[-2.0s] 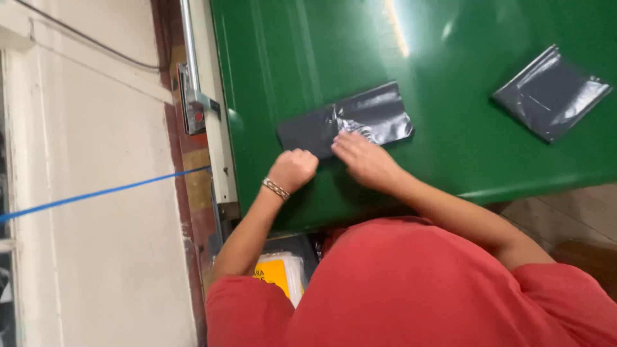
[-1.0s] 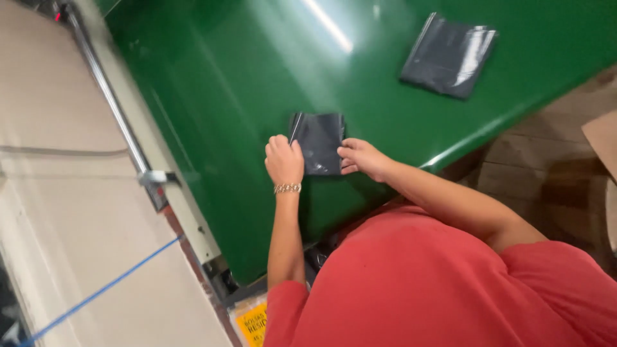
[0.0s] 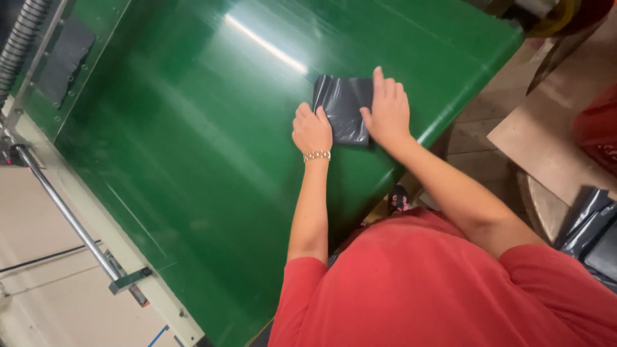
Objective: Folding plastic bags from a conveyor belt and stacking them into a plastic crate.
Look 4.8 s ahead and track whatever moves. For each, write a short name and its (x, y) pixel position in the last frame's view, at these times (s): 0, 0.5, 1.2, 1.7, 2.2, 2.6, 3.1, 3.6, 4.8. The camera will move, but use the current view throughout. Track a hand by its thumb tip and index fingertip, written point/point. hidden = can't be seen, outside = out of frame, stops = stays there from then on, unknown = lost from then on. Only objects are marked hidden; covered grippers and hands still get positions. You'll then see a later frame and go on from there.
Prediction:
black plastic bag: (344, 110) (346, 108) (411, 179) outside outside outside outside outside hidden
left hand: (321, 107)/(308, 108) (330, 116)/(310, 102) (403, 177)/(405, 163) outside outside outside outside outside (473, 258)/(474, 263)
right hand: (364, 111)/(377, 70) (331, 147)/(331, 113) (406, 191)/(416, 136) outside outside outside outside outside outside

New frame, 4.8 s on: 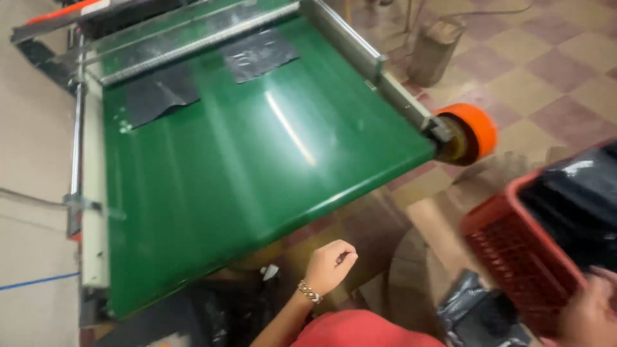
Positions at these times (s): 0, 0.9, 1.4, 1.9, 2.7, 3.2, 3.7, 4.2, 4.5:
black plastic bag: (258, 54) (258, 54) (277, 119) (270, 95) (278, 116) (279, 117) (283, 119) (284, 135) (284, 132)
left hand: (353, 254)/(353, 261) (289, 258)/(288, 240) (319, 221)/(310, 198) (310, 198)/(303, 196) (250, 124)/(247, 124) (250, 125)/(245, 125) (284, 133)/(279, 132) (238, 163)/(255, 162) (259, 160)/(245, 151)
right hand: (557, 272)/(551, 263) (366, 172)/(382, 161) (363, 169)/(378, 166) (362, 146)/(363, 129) (320, 119)/(325, 113) (307, 112)/(310, 97) (305, 116)/(307, 110) (323, 140)/(318, 137) (316, 152)/(313, 136)

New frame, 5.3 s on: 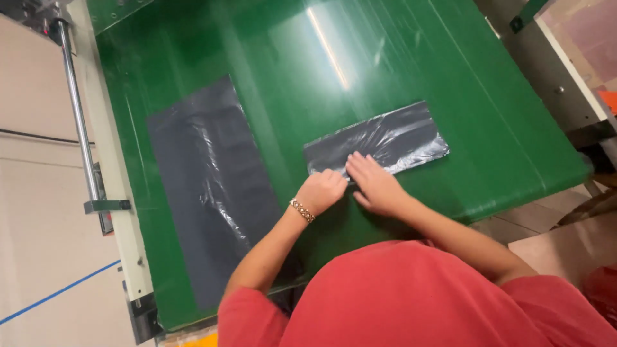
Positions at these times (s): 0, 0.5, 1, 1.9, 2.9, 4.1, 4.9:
black plastic bag: (377, 144) (400, 152) (396, 146) stops
black plastic bag: (214, 188) (214, 188) (214, 188) (225, 203) (238, 214) (248, 188) (238, 209)
left hand: (344, 189)/(341, 190) (367, 144)/(361, 151) (359, 202)/(336, 174) (275, 263)/(270, 260) (179, 274)/(175, 270) (179, 193)/(205, 186) (206, 262)/(200, 255)
right hand: (356, 193)/(348, 165) (415, 169)/(410, 172) (418, 189)/(422, 184) (285, 257)/(262, 237) (296, 231)/(303, 239) (236, 147)/(233, 133) (263, 227)/(253, 222)

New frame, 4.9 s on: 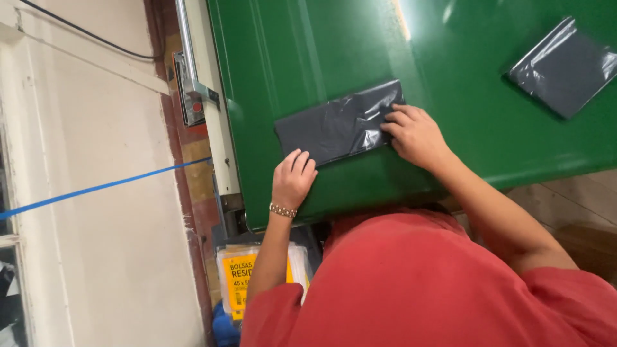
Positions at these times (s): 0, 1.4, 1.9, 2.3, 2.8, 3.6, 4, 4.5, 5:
black plastic bag: (340, 123) (468, 120) (555, 70) (545, 75) (578, 101) (596, 254) outside outside outside
left hand: (316, 168)/(311, 159) (457, 114)/(438, 113) (555, 48)/(530, 49) (550, 57)/(528, 49) (571, 103)/(592, 83) (577, 235)/(573, 229) outside outside outside
right hand: (392, 138)/(383, 129) (479, 136)/(504, 110) (599, 79)/outside (590, 85)/outside (602, 111)/outside outside outside outside outside

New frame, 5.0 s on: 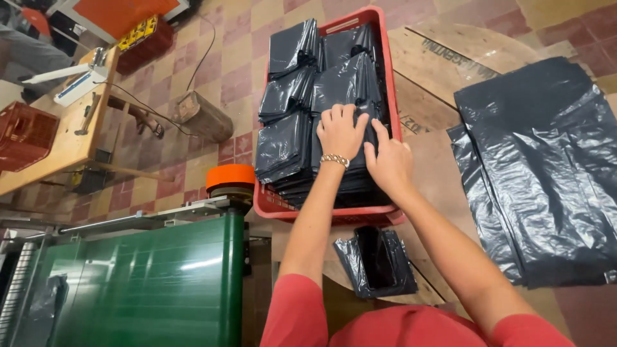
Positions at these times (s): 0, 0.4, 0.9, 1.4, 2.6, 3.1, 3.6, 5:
black plastic bag: (347, 140) (351, 144) (345, 146) (264, 164) hidden hidden hidden hidden
black plastic bag: hidden hidden hidden hidden (109, 339) (155, 322) (142, 328) (187, 317)
left hand: (366, 116)/(351, 109) (364, 125)/(345, 113) (350, 169)/(334, 141) outside outside outside outside outside
right hand: (366, 144)/(373, 120) (364, 149)/(366, 128) (361, 169)/(372, 145) (283, 316)/(280, 308) (195, 307)/(192, 285) (207, 280)/(212, 257) (169, 288)/(161, 269) (149, 295)/(146, 281)

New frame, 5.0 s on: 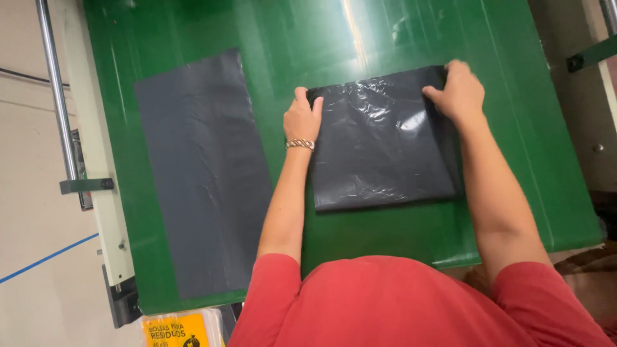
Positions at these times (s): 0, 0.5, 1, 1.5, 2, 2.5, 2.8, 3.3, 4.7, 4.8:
black plastic bag: (384, 140) (379, 137) (380, 179) (393, 184) (392, 180) (400, 195) (408, 190) (409, 189) (330, 245) (330, 245)
black plastic bag: (204, 173) (204, 173) (204, 173) (204, 173) (204, 173) (204, 173) (204, 173) (204, 173) (187, 192) (187, 197)
left hand: (322, 99)/(304, 90) (355, 141)/(353, 129) (310, 162)/(316, 159) (387, 188)/(383, 159) (341, 215)/(335, 204) (365, 170)/(372, 196) (365, 175)/(370, 175) (382, 171)/(369, 168) (202, 274)/(200, 266) (178, 282)/(181, 273)
right hand: (425, 89)/(445, 72) (412, 87)/(415, 70) (435, 199)/(430, 199) (363, 188)/(373, 154) (384, 188)/(396, 158) (394, 229)/(385, 227) (416, 205)/(408, 202) (420, 200)/(419, 195) (254, 253)/(234, 261) (266, 257)/(240, 263)

